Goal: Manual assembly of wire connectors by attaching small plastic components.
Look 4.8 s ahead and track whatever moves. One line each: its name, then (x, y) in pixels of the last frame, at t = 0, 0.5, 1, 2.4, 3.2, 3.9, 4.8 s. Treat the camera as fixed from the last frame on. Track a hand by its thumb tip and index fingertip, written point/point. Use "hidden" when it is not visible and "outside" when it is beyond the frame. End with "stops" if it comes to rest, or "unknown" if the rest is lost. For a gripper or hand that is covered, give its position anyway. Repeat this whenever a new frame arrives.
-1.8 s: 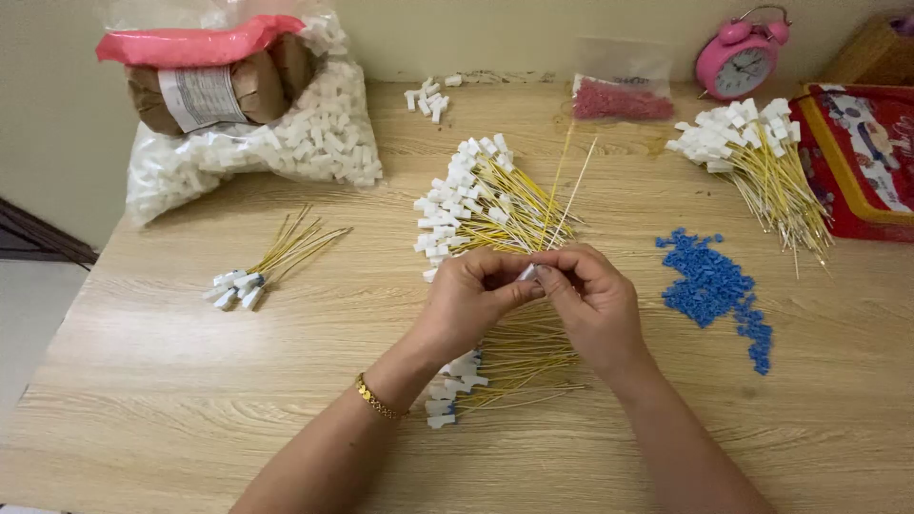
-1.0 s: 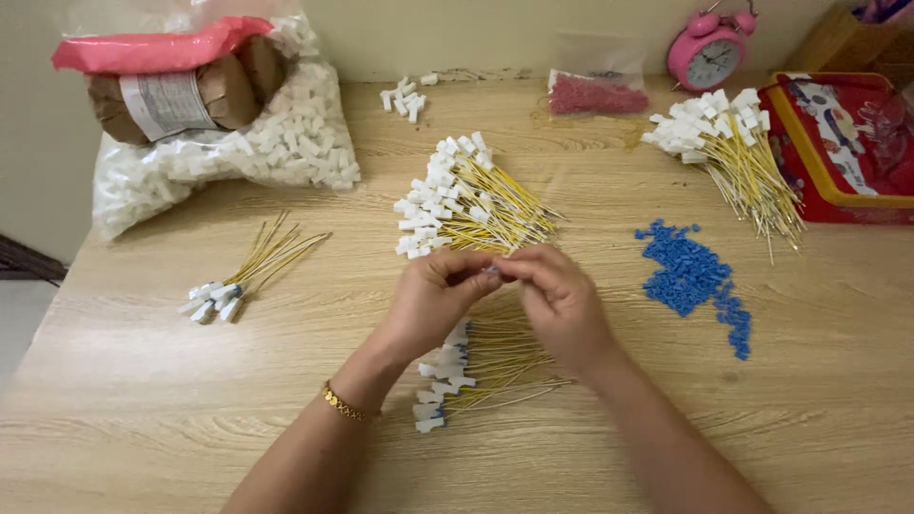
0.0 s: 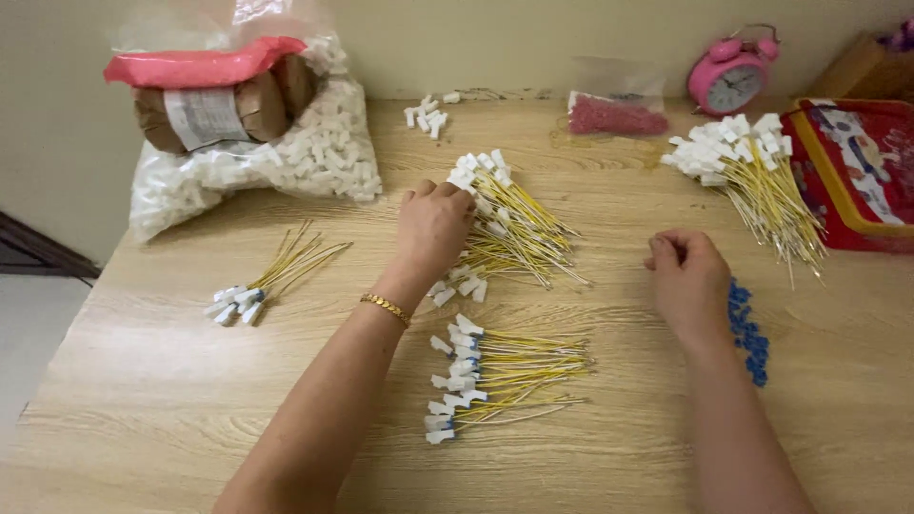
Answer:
white connector with two wires: hidden (477, 224) (493, 279) (504, 293) (467, 329) hidden hidden
white connector with two wires: hidden hidden hidden hidden hidden (456, 240) (516, 292)
small blue plastic clip: hidden (642, 252) (578, 268) (578, 268) hidden hidden hidden
left hand: (470, 214)/(470, 210) (478, 239)/(477, 229) (493, 291)/(492, 279) (501, 299)/(505, 286) (452, 284)/(453, 276) (456, 250)/(455, 237) (523, 308)/(520, 287)
right hand: (656, 246)/(657, 246) (656, 245)/(651, 245) (600, 246)/(590, 249) (511, 303)/(504, 286) (581, 269)/(588, 264) (573, 271)/(569, 259) (525, 292)/(521, 283)

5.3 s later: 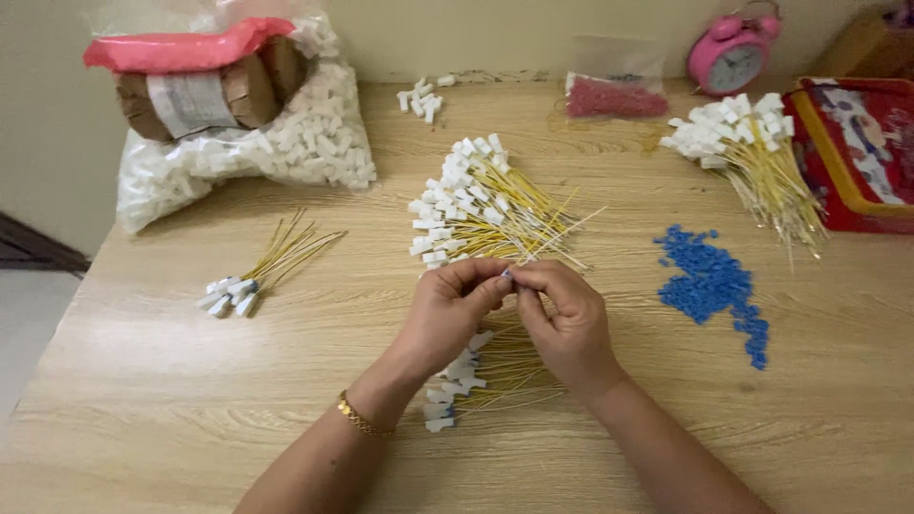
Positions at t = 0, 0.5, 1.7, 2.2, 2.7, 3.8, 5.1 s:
white connector with two wires: (507, 273) (474, 318) hidden hidden hidden hidden hidden
white connector with two wires: hidden hidden (442, 289) (426, 286) (501, 288) (503, 286) hidden
left hand: (511, 285)/(511, 267) (473, 300)/(478, 294) (441, 278)/(430, 270) (420, 302)/(415, 274) (504, 300)/(506, 282) (502, 295)/(504, 273) (453, 273)/(451, 256)
right hand: (522, 287)/(510, 276) (657, 243)/(663, 242) (636, 238)/(642, 219) (574, 253)/(578, 236) (514, 288)/(512, 277) (511, 290)/(505, 273) (648, 255)/(663, 267)

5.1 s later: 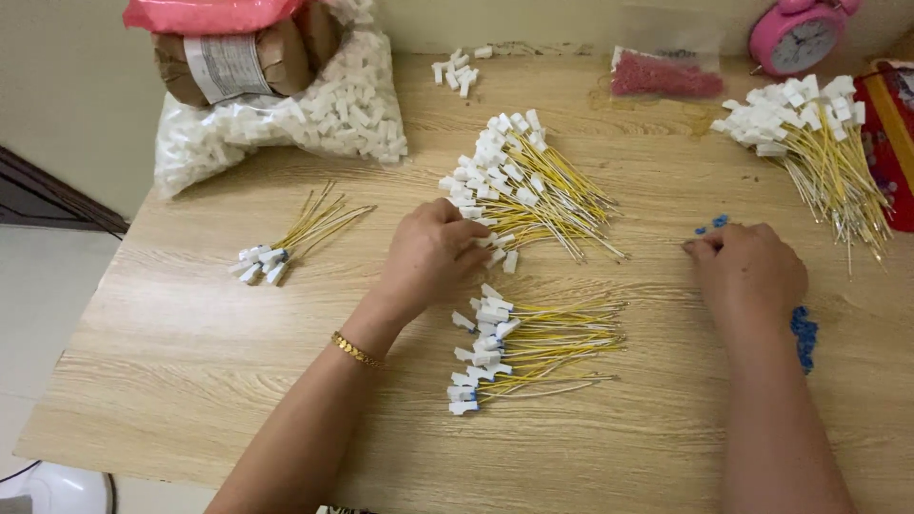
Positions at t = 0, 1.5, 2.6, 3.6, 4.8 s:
white connector with two wires: hidden (518, 213) (539, 253) (535, 252) (489, 295)
left hand: (486, 251)/(485, 232) (520, 221)/(522, 210) (533, 263)/(529, 232) (532, 267)/(535, 242) (536, 191)/(549, 179)
right hand: (693, 243)/(708, 258) (677, 258)/(675, 238) (560, 272)/(560, 260) (552, 273)/(538, 245) (701, 235)/(714, 234)

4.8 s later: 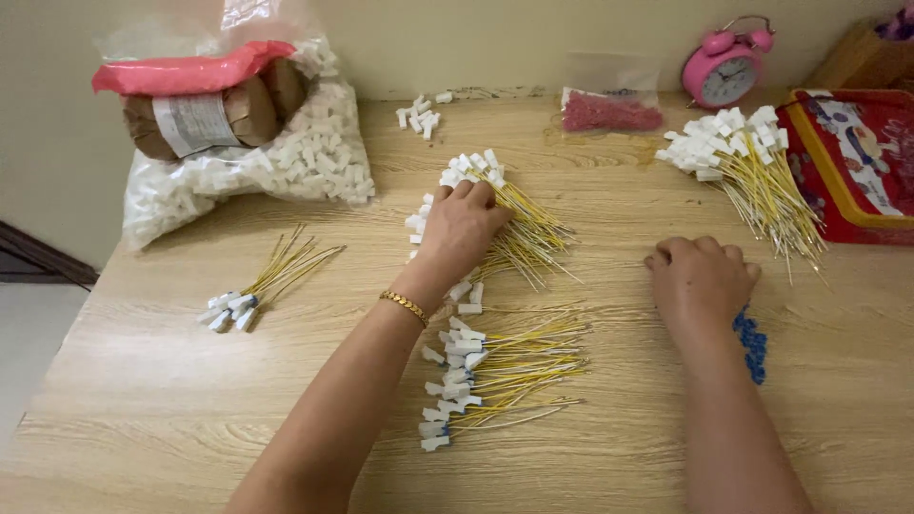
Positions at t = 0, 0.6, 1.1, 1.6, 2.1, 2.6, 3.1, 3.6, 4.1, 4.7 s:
white connector with two wires: hidden hidden hidden (490, 258) (497, 287) (506, 297) (505, 293) (502, 286) (498, 286) (507, 295)
left hand: (498, 224)/(510, 212) (513, 238)/(510, 232) (501, 258)/(494, 241) (496, 267)/(494, 247) (510, 302)/(507, 277) (519, 320)/(519, 289) (516, 311)/(516, 282) (507, 298)/(506, 272) (511, 298)/(509, 275) (523, 308)/(520, 281)
right hand: (652, 257)/(665, 255) (663, 250)/(667, 255) (648, 251)/(656, 243) (619, 252)/(629, 248) (503, 302)/(510, 281) (513, 299)/(522, 279) (520, 295)/(519, 273) (518, 285)/(511, 268) (518, 289)/(505, 273) (531, 281)/(524, 275)

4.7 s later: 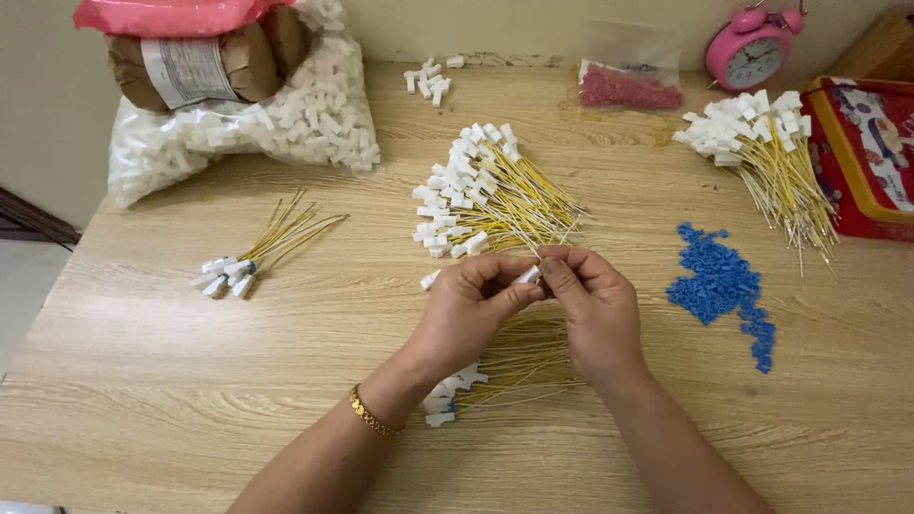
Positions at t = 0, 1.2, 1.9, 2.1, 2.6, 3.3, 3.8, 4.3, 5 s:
white connector with two wires: (528, 274) (525, 272) (526, 271) (521, 267) (524, 275) (511, 267) (496, 294) hidden hidden
bunch of wired connectors with blue clips: (494, 370) (494, 370) (494, 370) (494, 370) (494, 370) (494, 370) (494, 370) (470, 341) (250, 291)
left hand: (548, 289)/(544, 259) (543, 288)/(539, 257) (542, 289)/(539, 261) (534, 277)/(532, 252) (538, 294)/(537, 264) (521, 279)/(525, 257) (497, 299)/(504, 288) (434, 351)/(425, 290) (246, 370)/(200, 320)
right hand: (553, 260)/(545, 253) (537, 272)/(531, 259) (538, 271)/(538, 257) (541, 273)/(531, 256) (544, 267)/(539, 261) (524, 284)/(517, 262) (534, 295)/(533, 262) (497, 352)/(483, 316) (280, 279)/(247, 265)

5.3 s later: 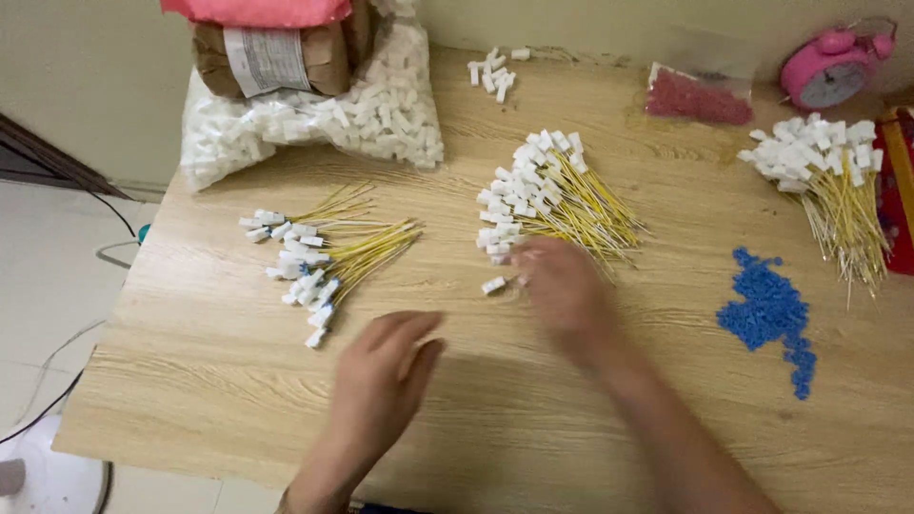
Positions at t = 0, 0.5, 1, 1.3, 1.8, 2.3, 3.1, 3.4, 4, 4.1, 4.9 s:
white connector with two wires: hidden hidden (569, 278) (546, 276) (552, 275) (559, 276) (573, 289) (573, 293) (585, 317) (582, 332) (537, 365)
small blue plastic clip: hidden hidden hidden hidden hidden (585, 286) (584, 284) (584, 284) (590, 316) (588, 334) (546, 360)
left hand: (440, 347)/(438, 318) (544, 263)/(539, 247) (590, 292)/(595, 263) (564, 287)/(560, 263) (556, 288)/(554, 263) (559, 285)/(559, 268) (589, 302)/(586, 282) (588, 305)/(585, 284) (589, 329)/(594, 311) (587, 344)/(595, 330) (546, 188)/(552, 166)
right hand: (532, 264)/(510, 265) (755, 272)/(759, 263) (718, 275)/(723, 269) (732, 268)/(736, 262) (718, 267)/(719, 266) (596, 292)/(596, 277) (590, 290)/(584, 279) (596, 289)/(588, 280) (628, 315)/(622, 298) (680, 305)/(679, 289) (726, 266)/(738, 269)

